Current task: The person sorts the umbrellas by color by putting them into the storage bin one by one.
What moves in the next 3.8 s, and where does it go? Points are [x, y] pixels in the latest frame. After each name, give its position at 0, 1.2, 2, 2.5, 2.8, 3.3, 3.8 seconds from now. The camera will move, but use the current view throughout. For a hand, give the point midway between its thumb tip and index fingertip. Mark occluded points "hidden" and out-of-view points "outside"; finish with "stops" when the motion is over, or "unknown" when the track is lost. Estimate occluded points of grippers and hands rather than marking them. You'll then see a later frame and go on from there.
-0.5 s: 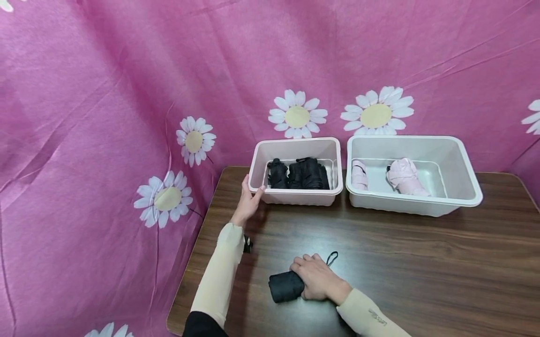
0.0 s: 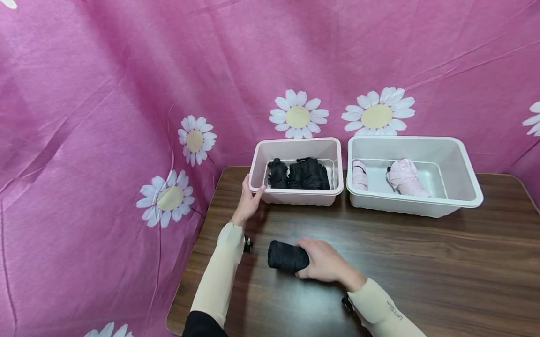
black folded umbrella: [296, 259] [318, 193] [318, 166] [309, 156] [307, 153] [289, 172] [289, 172]
right hand: [301, 266] [320, 193] [322, 164] [316, 152] [315, 149] [318, 158] [325, 161]

